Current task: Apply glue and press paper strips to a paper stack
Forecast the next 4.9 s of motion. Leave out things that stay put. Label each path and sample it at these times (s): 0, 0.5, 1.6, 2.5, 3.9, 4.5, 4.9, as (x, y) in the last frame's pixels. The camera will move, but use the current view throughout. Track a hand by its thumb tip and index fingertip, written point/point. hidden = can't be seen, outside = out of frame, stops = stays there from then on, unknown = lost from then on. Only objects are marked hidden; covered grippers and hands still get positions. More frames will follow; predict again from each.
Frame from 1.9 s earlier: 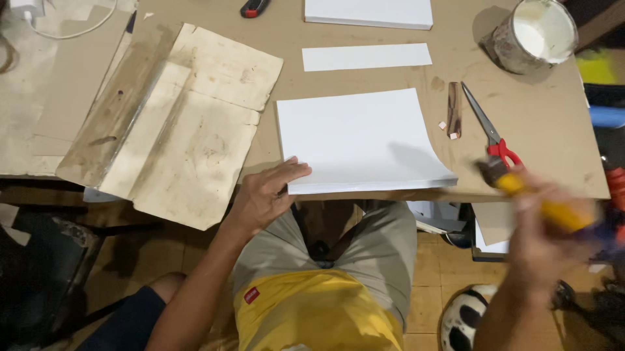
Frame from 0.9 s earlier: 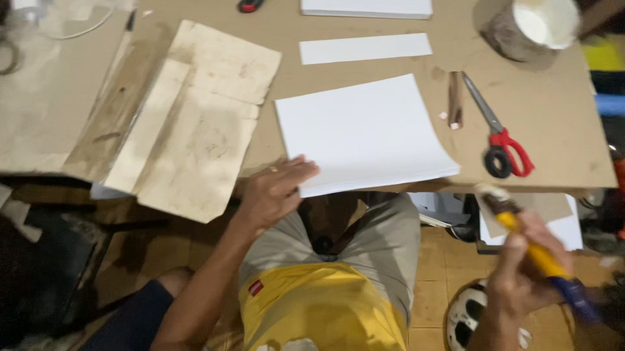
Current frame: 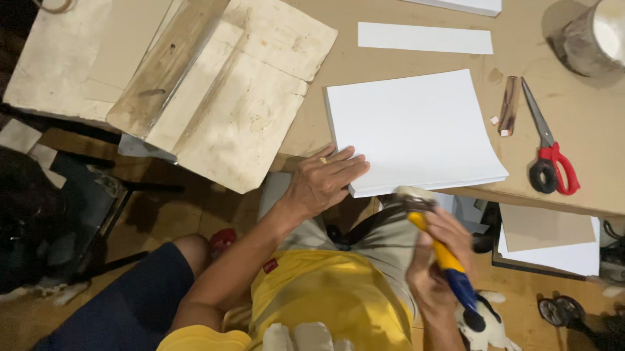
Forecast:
yellow and blue paintbrush: (439, 249) (573, 257) (398, 235) (614, 204) (414, 320) (384, 323) (623, 250)
stack of white paper: (410, 135) (417, 130) (417, 129) (418, 128) (439, 160) (442, 158) (421, 136)
left hand: (337, 171)/(365, 166) (343, 178)/(379, 166) (355, 183)/(370, 167) (347, 170)/(357, 153) (400, 207)/(420, 208) (403, 206)/(427, 206) (346, 153)/(366, 155)
right hand: (420, 237)/(424, 231) (560, 249)/(566, 246) (379, 228)/(395, 223) (623, 205)/outside (397, 311)/(405, 312) outside/(367, 321) outside

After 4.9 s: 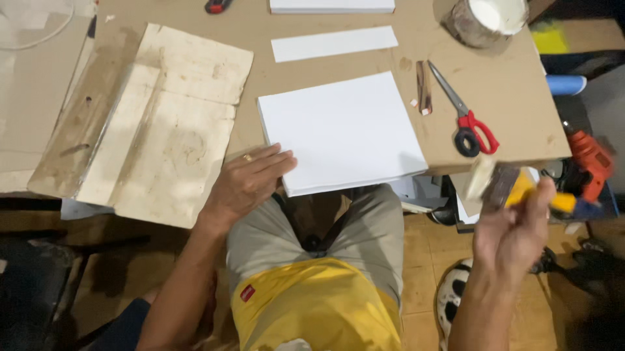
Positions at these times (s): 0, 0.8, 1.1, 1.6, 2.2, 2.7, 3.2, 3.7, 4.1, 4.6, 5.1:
yellow and blue paintbrush: (529, 192) (376, 223) (354, 213) (350, 198) (359, 203) (344, 199) (355, 195) (409, 209) (500, 209) (490, 172) (530, 57)
left hand: (278, 164)/(296, 163) (282, 174)/(286, 164) (282, 175)/(286, 163) (278, 175)/(285, 163) (279, 174)/(286, 163) (283, 175)/(287, 163) (278, 177)/(286, 163) (285, 174)/(293, 163) (274, 174)/(288, 159) (279, 174)/(286, 159) (279, 171)/(289, 165)
right hand: (548, 192)/(541, 178) (360, 221)/(369, 209) (341, 211)/(346, 202) (343, 196)/(348, 187) (347, 200)/(354, 191) (334, 197)/(340, 190) (346, 191)/(351, 183) (403, 206)/(412, 197) (508, 207)/(513, 202) (495, 171)/(499, 165) (539, 57)/(535, 57)

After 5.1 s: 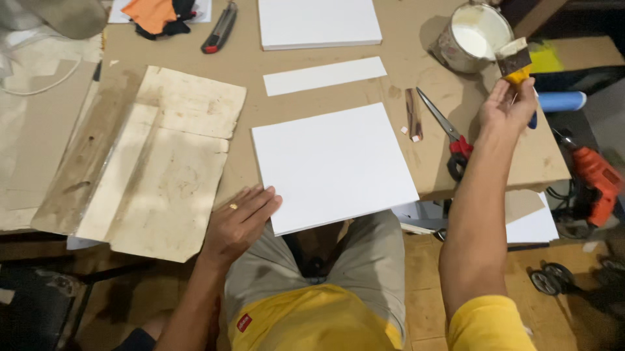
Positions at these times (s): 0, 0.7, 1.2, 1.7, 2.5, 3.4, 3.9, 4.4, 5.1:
tiny pale pink strip piece: (415, 138) (415, 138) (401, 181) (386, 227) (418, 213) (406, 204) (403, 206) hidden hidden
left hand: (268, 206)/(278, 200) (264, 199)/(275, 188) (253, 209)/(273, 195) (379, 237)/(381, 224) (319, 204)/(310, 191) (303, 184)/(288, 171) (301, 183)/(288, 172) (282, 196)/(272, 171) (367, 208)/(374, 203)
right hand: (529, 81)/(525, 81) (428, 137)/(433, 122) (430, 146)/(442, 127) (394, 229)/(406, 205) (424, 218)/(444, 204) (410, 206)/(427, 198) (407, 208)/(430, 191) (408, 138)/(411, 116) (400, 180)/(402, 155)

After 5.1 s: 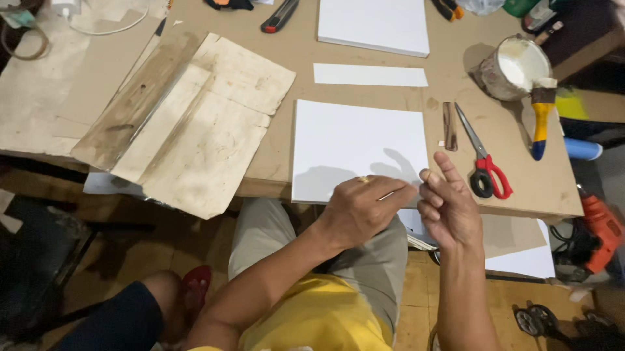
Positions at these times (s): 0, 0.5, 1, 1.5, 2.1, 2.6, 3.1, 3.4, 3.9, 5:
tiny pale pink strip piece: (441, 143) (430, 157) (417, 172) (401, 190) (293, 212) (294, 205) (293, 205) (292, 205) (293, 205) (296, 199)
left hand: (404, 193)/(412, 190) (393, 255)/(407, 256) unknown
right hand: (432, 179)/(438, 156) (451, 148)/(451, 137) (447, 142)/(456, 117) (409, 193)/(422, 170) (463, 158)/(466, 148) (458, 160)/(467, 149) (457, 162)/(462, 151) stops

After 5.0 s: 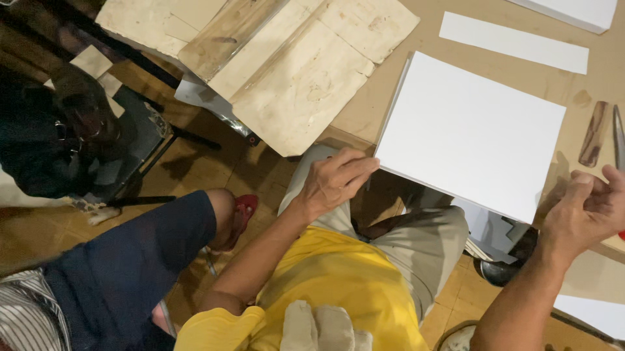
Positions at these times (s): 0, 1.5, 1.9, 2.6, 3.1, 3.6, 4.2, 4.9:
stack of white paper: (471, 135) (479, 123) (478, 124) (465, 124) stops
long white paper strip: (514, 43) (514, 43) (514, 43) (552, 28) (473, 82) (330, 26) (286, 22) (284, 47)
left hand: (372, 164)/(376, 165) (400, 146)/(395, 120) (422, 122)/(406, 91) (498, 29)/(509, 14) (315, 167)/(320, 110) (326, 180)/(326, 144) (276, 124)/(257, 103) (278, 117)/(254, 88)
right hand: (588, 182)/(603, 169) (553, 182)/(572, 172) (569, 177)/(579, 170) (546, 134)/(525, 124) (439, 76)/(451, 83) (296, 62)/(311, 80) (269, 64)/(285, 80) (312, 4)/(322, 4)

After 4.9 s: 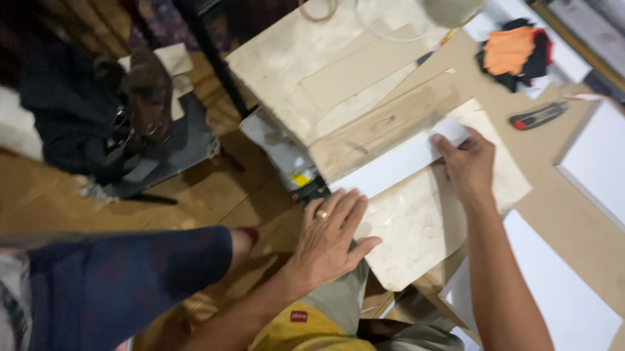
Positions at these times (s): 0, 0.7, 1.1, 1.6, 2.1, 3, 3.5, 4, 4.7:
yellow and blue paintbrush: outside outside outside outside outside outside outside (617, 231) (494, 102)
long white paper strip: (398, 164) (397, 161) (435, 166) (477, 191) (485, 188) (482, 194) (494, 206) (429, 174) (414, 153)
left hand: (381, 239)/(366, 200) (392, 234)/(376, 185) (398, 224)/(392, 176) (406, 225)/(393, 177) (397, 219)/(392, 182) (397, 220)/(394, 184) (407, 227)/(401, 189) (394, 234)/(378, 188) (390, 224)/(372, 191)
right hand: (434, 134)/(442, 138) (445, 133)/(464, 121) outside outside outside outside outside (558, 220)/(576, 209) (466, 118)/(478, 109)

